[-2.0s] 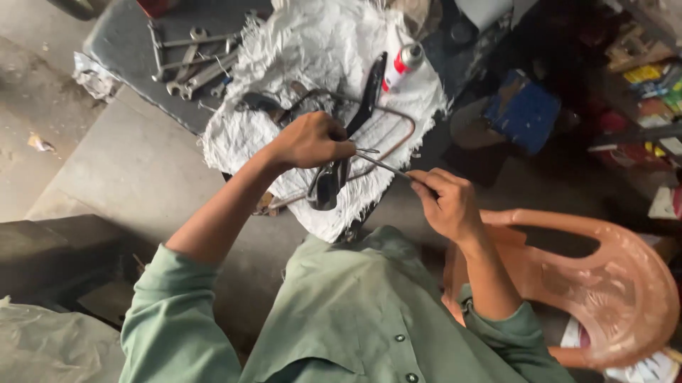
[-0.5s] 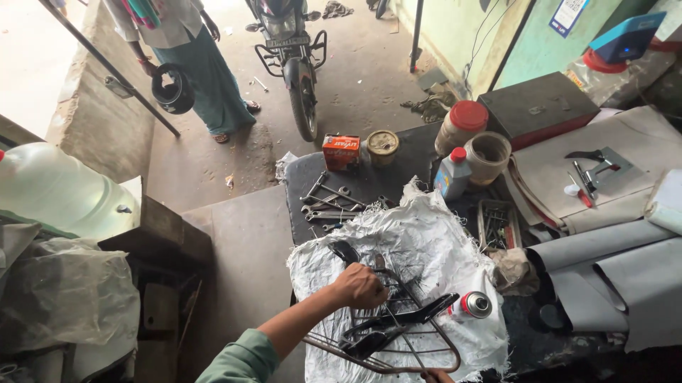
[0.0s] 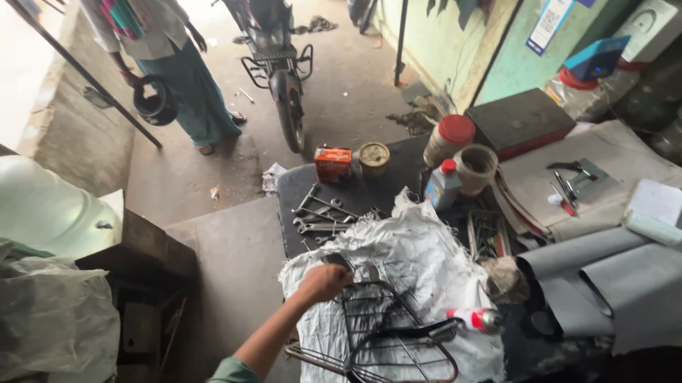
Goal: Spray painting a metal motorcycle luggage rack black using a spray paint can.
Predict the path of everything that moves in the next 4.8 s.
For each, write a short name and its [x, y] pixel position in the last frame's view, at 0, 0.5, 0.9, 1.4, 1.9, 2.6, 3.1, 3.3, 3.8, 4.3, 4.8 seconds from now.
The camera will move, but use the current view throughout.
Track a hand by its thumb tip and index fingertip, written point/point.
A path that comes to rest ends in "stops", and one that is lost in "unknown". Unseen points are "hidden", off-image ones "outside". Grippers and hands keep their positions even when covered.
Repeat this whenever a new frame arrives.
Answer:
curved black metal bracket with footplate: hidden [386, 327] [388, 316] [386, 319] [374, 296] [344, 294] [335, 284] [331, 279] [335, 275] [330, 277] [325, 287]
long thin screwdriver: hidden [416, 334] [406, 314] [396, 326] [387, 302] [351, 285] [341, 280] [338, 275] [337, 270] [322, 283] [327, 293]
left hand: [352, 274]/[343, 282] [322, 281]/[312, 273] [326, 280]/[320, 271] [383, 308]/[371, 309] [370, 294]/[359, 302] [347, 287]/[338, 304] [340, 281]/[339, 291] [336, 277]/[336, 284] [333, 270]/[331, 279] [309, 284]/[303, 294] [312, 297]/[306, 301]

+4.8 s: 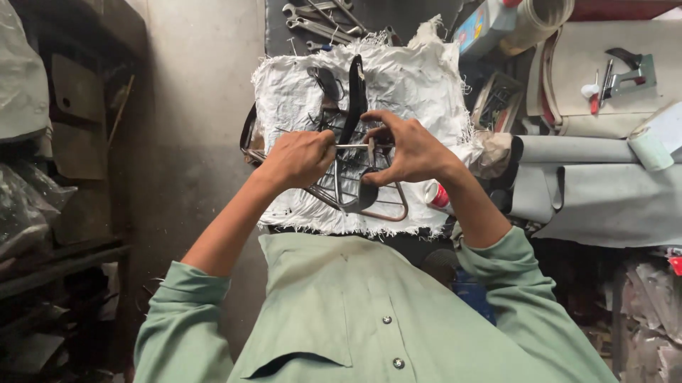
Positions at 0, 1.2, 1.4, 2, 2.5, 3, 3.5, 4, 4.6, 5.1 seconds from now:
red and white spray paint can: [438, 195] [455, 201] [473, 203] [435, 213] [430, 229] [423, 254] [423, 246] [425, 241] [423, 205] [447, 186]
curved black metal bracket with footplate: [350, 138] [380, 144] [381, 145] [383, 102] [395, 119] [389, 109] [419, 110] [415, 144] [414, 136] [429, 133]
long thin screwdriver: [347, 147] [385, 161] [384, 159] [392, 122] [397, 130] [390, 126] [417, 127] [407, 148] [404, 136] [421, 131]
left hand: [331, 145]/[321, 148] [367, 166]/[355, 171] [365, 161]/[352, 166] [365, 104]/[353, 108] [371, 110]/[366, 107] [367, 102]/[365, 103] [411, 120]/[390, 102] [399, 138]/[369, 126] [394, 113]/[384, 112] [411, 98]/[404, 100]
right hand: [368, 181]/[364, 116] [470, 190]/[479, 208] [485, 196]/[516, 206] [463, 213]/[467, 159] [468, 211]/[465, 188] [448, 230]/[437, 210] [450, 228]/[450, 195] [423, 228]/[446, 197] [404, 204]/[443, 180] [423, 179]/[472, 166]

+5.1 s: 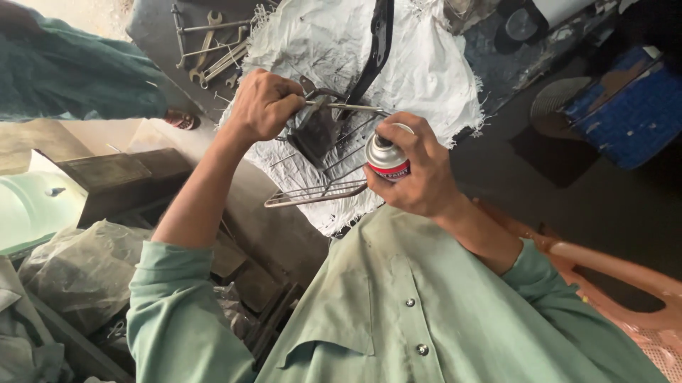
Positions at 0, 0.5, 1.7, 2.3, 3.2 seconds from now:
red and white spray paint can: [389, 155] [387, 153] [398, 175] [410, 178] [464, 174]
long thin screwdriver: [339, 105] [341, 101] [335, 101] [343, 105] [358, 93]
left hand: [297, 100]/[298, 99] [297, 97]/[302, 94] [297, 97]/[300, 95] [310, 99]/[311, 96] [315, 98]/[320, 90]
right hand: [367, 166]/[385, 127] [368, 163]/[380, 124] [379, 183]/[389, 146] [390, 191]/[400, 153] [435, 174]/[449, 127]

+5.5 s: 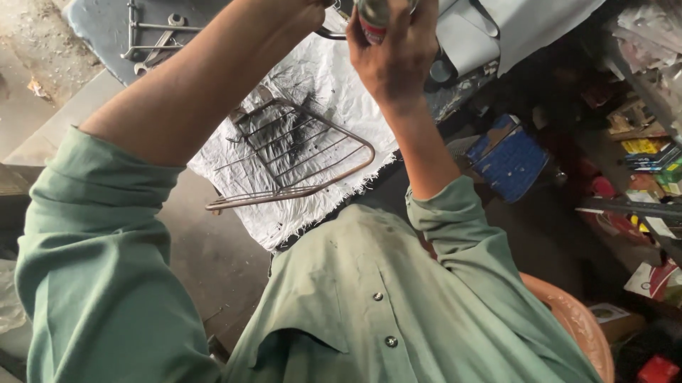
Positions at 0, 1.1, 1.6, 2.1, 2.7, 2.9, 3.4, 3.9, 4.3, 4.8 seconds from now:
red and white spray paint can: [375, 19] [366, 40] [393, 61] [386, 77] [401, 147] [389, 139] [365, 127] [358, 121] [363, 129] [352, 156]
curved black metal bracket with footplate: hidden [334, 61] [352, 55] [323, 70] [287, 88] [283, 110] [264, 100] [249, 101] [239, 102] [229, 156]
long thin screwdriver: hidden hidden hidden hidden [288, 68] [284, 93] [264, 93] [240, 92] [224, 99] [225, 162]
right hand: [355, 10]/outside [349, 40]/[375, 2] [375, 57]/[395, 29] [369, 73]/[394, 48] [377, 148]/[402, 120] [366, 145]/[381, 115] [349, 141]/[353, 111] [341, 133]/[344, 103] [351, 144]/[352, 115] [342, 177]/[335, 135]

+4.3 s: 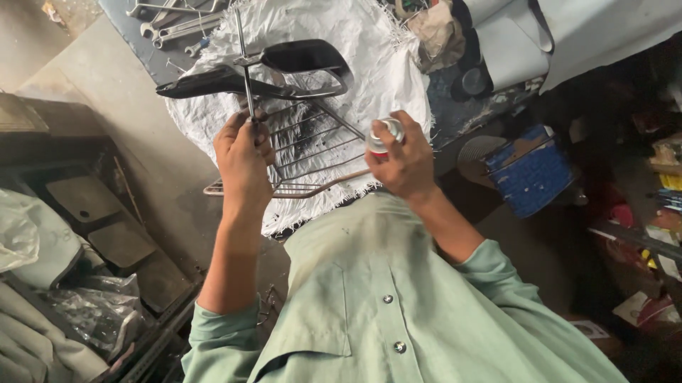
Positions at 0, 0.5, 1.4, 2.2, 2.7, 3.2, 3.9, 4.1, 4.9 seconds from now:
red and white spray paint can: [384, 138] [364, 171] [360, 168] [373, 163] [392, 183] [398, 184] [345, 207] [341, 206] [356, 175]
curved black metal bracket with footplate: [261, 81] [242, 130] [240, 117] [252, 101] [269, 160] [263, 188] [282, 189] [281, 181] [297, 155]
long thin screwdriver: [246, 74] [236, 136] [231, 132] [232, 102] [231, 182] [264, 200] [295, 198] [293, 193] [299, 152]
left hand: [252, 122]/[261, 116] [231, 177]/[243, 176] [223, 172]/[236, 174] [223, 151]/[235, 150] [220, 199]/[230, 197] [236, 230]/[237, 235] [253, 226]/[256, 227] [250, 219]/[251, 221] [256, 176]/[255, 179]
right hand: [367, 148]/[375, 124] [349, 186]/[351, 148] [347, 180]/[345, 149] [363, 174]/[364, 146] [381, 193]/[385, 166] [388, 199]/[383, 170] [344, 229]/[326, 196] [341, 230]/[322, 195] [346, 202]/[342, 164]

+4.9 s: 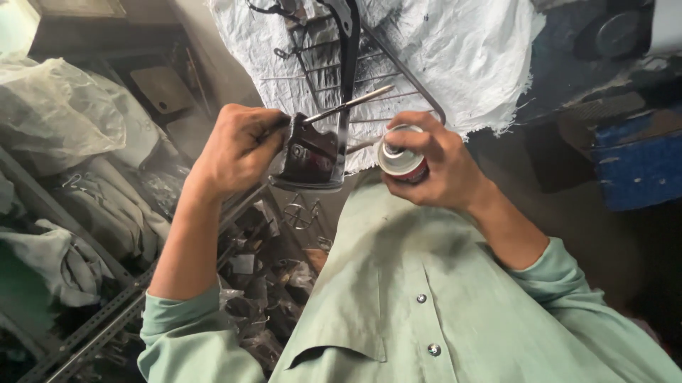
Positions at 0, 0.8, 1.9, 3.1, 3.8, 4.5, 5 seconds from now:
red and white spray paint can: [404, 157] [393, 191] [377, 191] [370, 167] [489, 202] [460, 96] [450, 113]
curved black metal bracket with footplate: [336, 112] [340, 99] [333, 103] [332, 104] [309, 103] [331, 93] [372, 102]
long thin screwdriver: [339, 109] [372, 126] [376, 133] [378, 139] [361, 137] [376, 150] [398, 167]
left hand: [279, 133]/[278, 136] [338, 136]/[338, 137] [351, 139]/[352, 138] [349, 147]/[352, 142] [313, 155]/[309, 154] [309, 162]/[323, 138] [338, 185]/[348, 167]
right hand: [384, 183]/[389, 144] [388, 204]/[360, 159] [379, 209]/[344, 168] [372, 187]/[332, 143] [458, 190]/[472, 140] [445, 129]/[411, 68] [450, 153]/[405, 101]

